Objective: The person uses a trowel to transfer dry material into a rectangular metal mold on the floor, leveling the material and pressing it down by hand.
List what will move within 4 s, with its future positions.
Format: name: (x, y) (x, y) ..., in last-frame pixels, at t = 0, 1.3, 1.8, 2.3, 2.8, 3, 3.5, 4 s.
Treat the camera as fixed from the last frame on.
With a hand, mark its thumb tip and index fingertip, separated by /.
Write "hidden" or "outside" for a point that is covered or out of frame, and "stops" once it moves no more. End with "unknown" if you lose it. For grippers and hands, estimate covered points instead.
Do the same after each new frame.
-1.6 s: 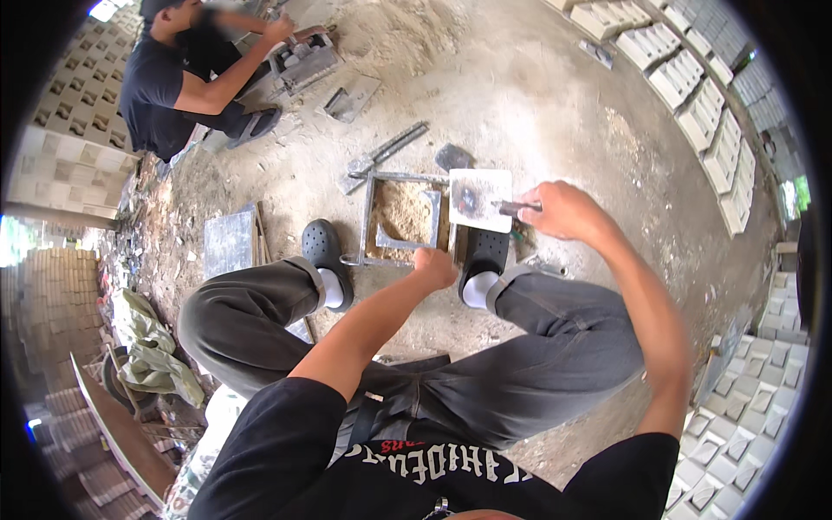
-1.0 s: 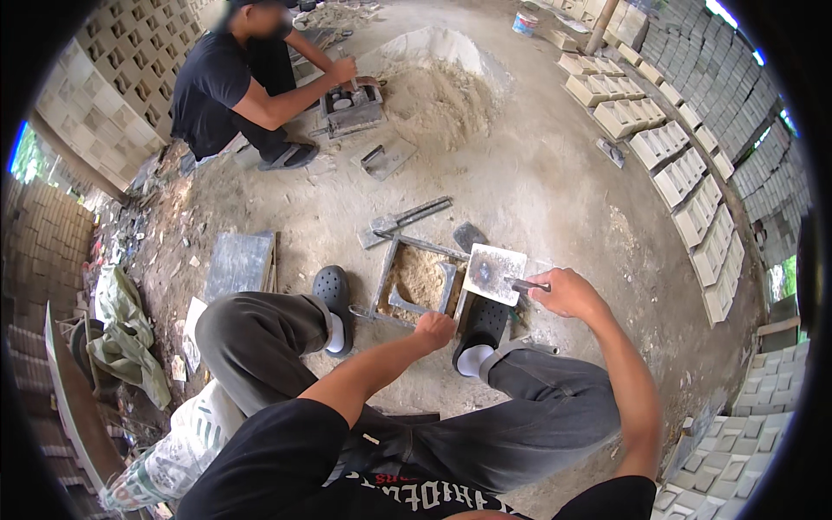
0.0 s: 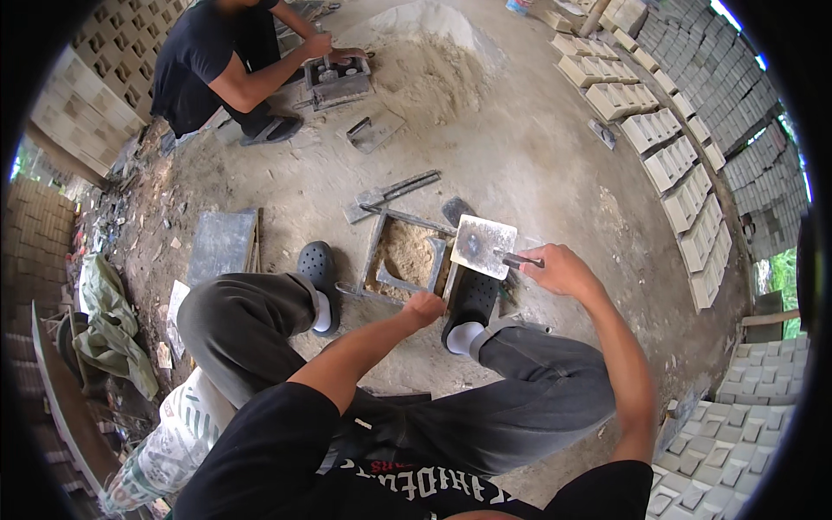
square-bladed metal scoop trowel: (491, 250) (506, 238) (511, 237) (511, 235) (512, 237) (512, 237) (508, 237) (520, 219)
left hand: (437, 311)/(433, 312) (453, 255)/(453, 250) (453, 250)/(450, 246) (452, 248)/(451, 245) (405, 229)/(400, 226) (401, 232)/(392, 234) (396, 242)/(392, 244) (416, 244)/(415, 235)
right hand: (527, 270)/(524, 258) (546, 260)/(542, 249) (547, 260)/(544, 250) (546, 257)/(545, 246) (547, 259)/(545, 251) (545, 259)/(544, 250) (543, 256)/(540, 245) (554, 245)/(555, 236)

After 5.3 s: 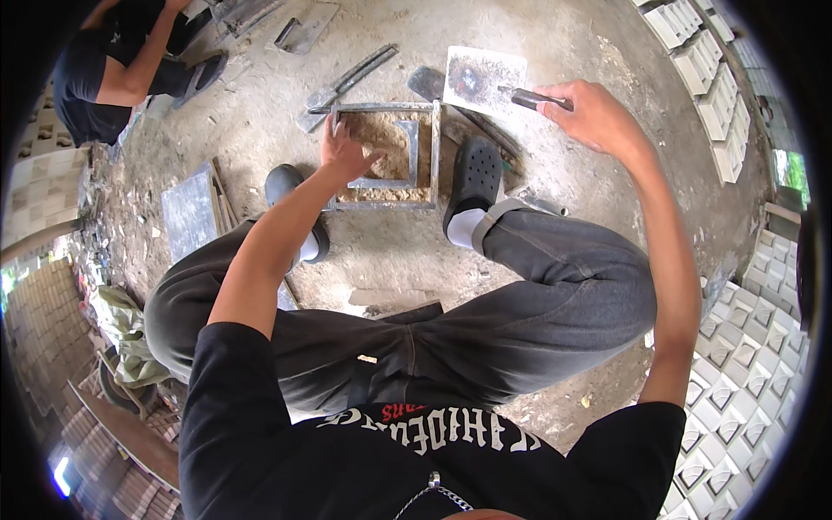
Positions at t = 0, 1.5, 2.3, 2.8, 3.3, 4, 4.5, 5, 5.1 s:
square-bladed metal scoop trowel: (493, 83) (479, 74) (468, 77) stops
small metal tamper with green handle: (510, 170) hidden hidden (484, 127) (466, 110) (437, 157) (441, 150) (435, 179) (438, 181)
left hand: (384, 154)/(358, 123) (397, 214)/(398, 180) (331, 164)/(335, 180) (367, 191)/(324, 163) (392, 208)/(335, 163) unknown
right hand: (544, 108)/(543, 93) (494, 102)/(502, 99) (485, 146)/(485, 144) (499, 134)/(499, 134) (467, 82)/(466, 104) (443, 110)/(439, 142) (442, 108)/(436, 141) (437, 140)/(434, 170) (446, 142)/(441, 174)

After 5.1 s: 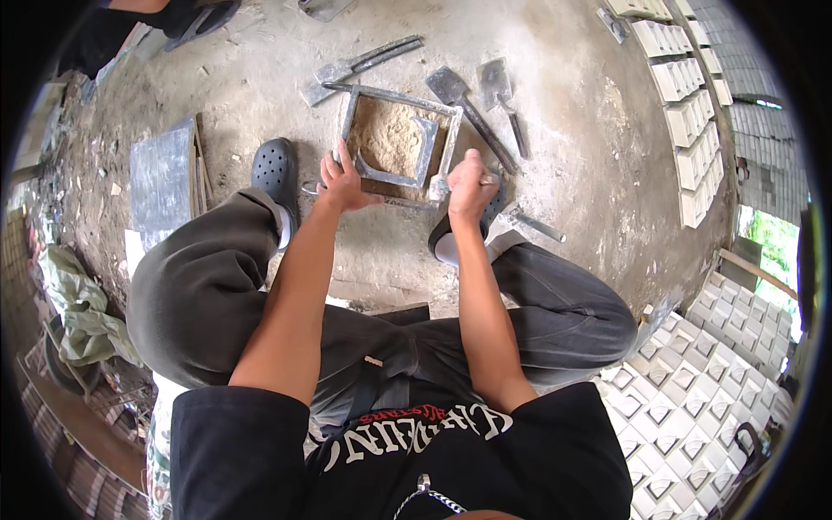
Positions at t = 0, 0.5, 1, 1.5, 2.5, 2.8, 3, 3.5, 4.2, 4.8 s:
small metal tamper with green handle: (446, 186) (442, 191) (440, 192) (443, 189) (455, 172) (454, 162) (455, 161) (443, 169) (439, 184) (445, 178)
right hand: (475, 155)/(462, 184) (469, 167)/(455, 194) (460, 166)/(447, 193) (472, 165)/(458, 192) (485, 134)/(469, 164) (487, 128)/(471, 156) (482, 120)/(473, 147) (456, 132)/(447, 160) (463, 155)/(448, 180) (442, 152)/(437, 178)

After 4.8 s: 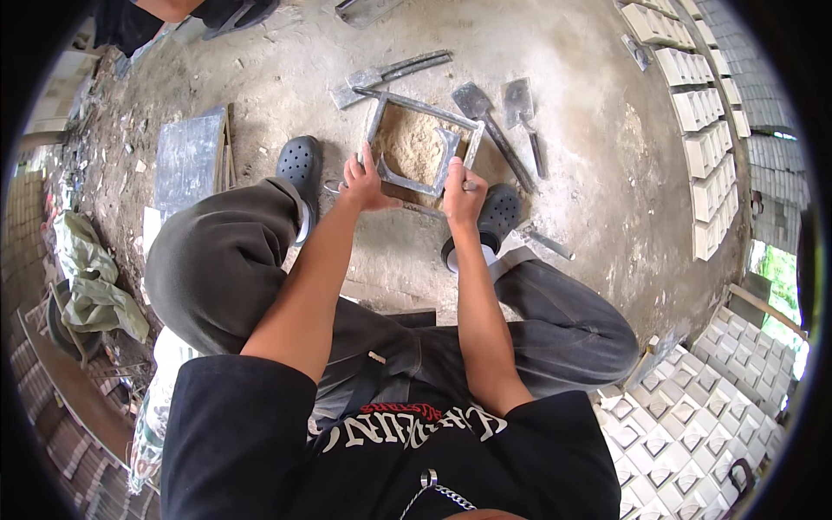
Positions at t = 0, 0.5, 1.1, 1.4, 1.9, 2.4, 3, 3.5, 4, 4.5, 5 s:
small metal tamper with green handle: (462, 187) (456, 198) (453, 196) (457, 196) (456, 198) (466, 171) (474, 145) (473, 137) (474, 137) (476, 134) (475, 143)
right hand: (461, 162)/(453, 187) (478, 174)/(465, 200) (481, 165)/(466, 191) (492, 173)/(474, 196) (485, 169)/(468, 194) (496, 138)/(481, 161) (498, 109)/(488, 134) (489, 104)/(482, 132) (491, 104)/(484, 131) (504, 109)/(497, 130) (486, 117)/(478, 142)

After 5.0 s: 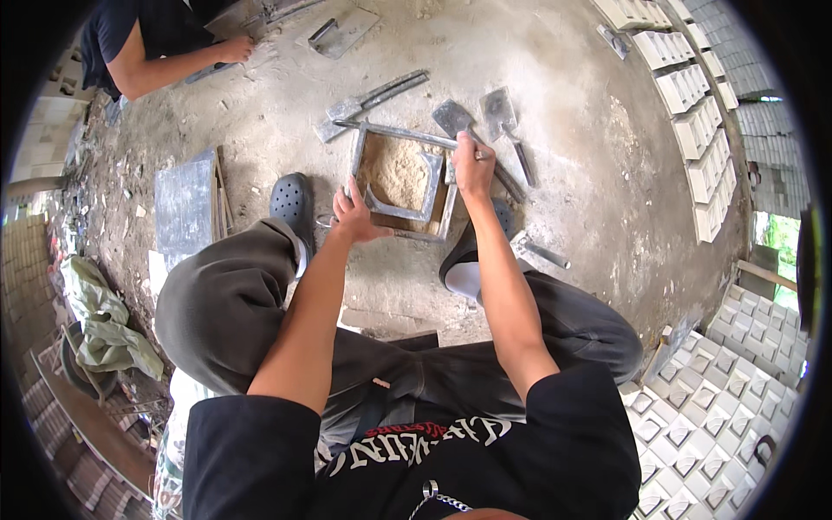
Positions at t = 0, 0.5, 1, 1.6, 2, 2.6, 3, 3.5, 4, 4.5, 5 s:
small metal tamper with green handle: (455, 164) (460, 178) (459, 181) (449, 188) (458, 193) (458, 171) (447, 154) (433, 177) (445, 189) (452, 198) (447, 212)
right hand: (463, 135)/(458, 162) (489, 152)/(483, 178) (490, 155)/(477, 177) (476, 154)/(463, 176) (494, 160)/(475, 180) (483, 140)/(470, 167) (431, 132)/(438, 162) (416, 160)/(422, 181) (452, 158)/(452, 189) (478, 179)/(471, 202) (464, 191)/(458, 217)

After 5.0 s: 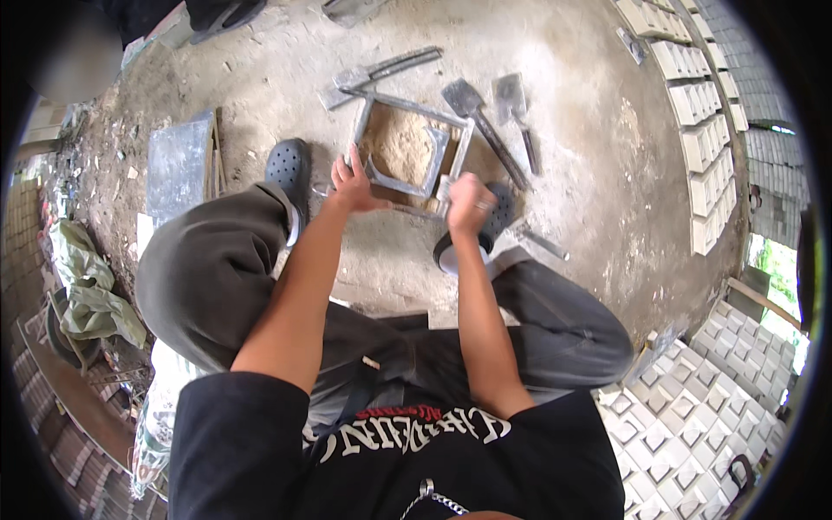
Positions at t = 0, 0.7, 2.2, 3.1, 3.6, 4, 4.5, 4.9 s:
small metal tamper with green handle: (450, 190) (466, 147) (456, 114) (460, 119) (451, 120) (438, 113) (458, 119) (456, 113)
right hand: (470, 170)/(461, 196) (496, 119)/(487, 146) (463, 82)/(476, 111) (471, 104)/(475, 128) (470, 101)/(469, 123) (450, 95)/(452, 120) (469, 83)/(478, 109) (459, 82)/(466, 110)

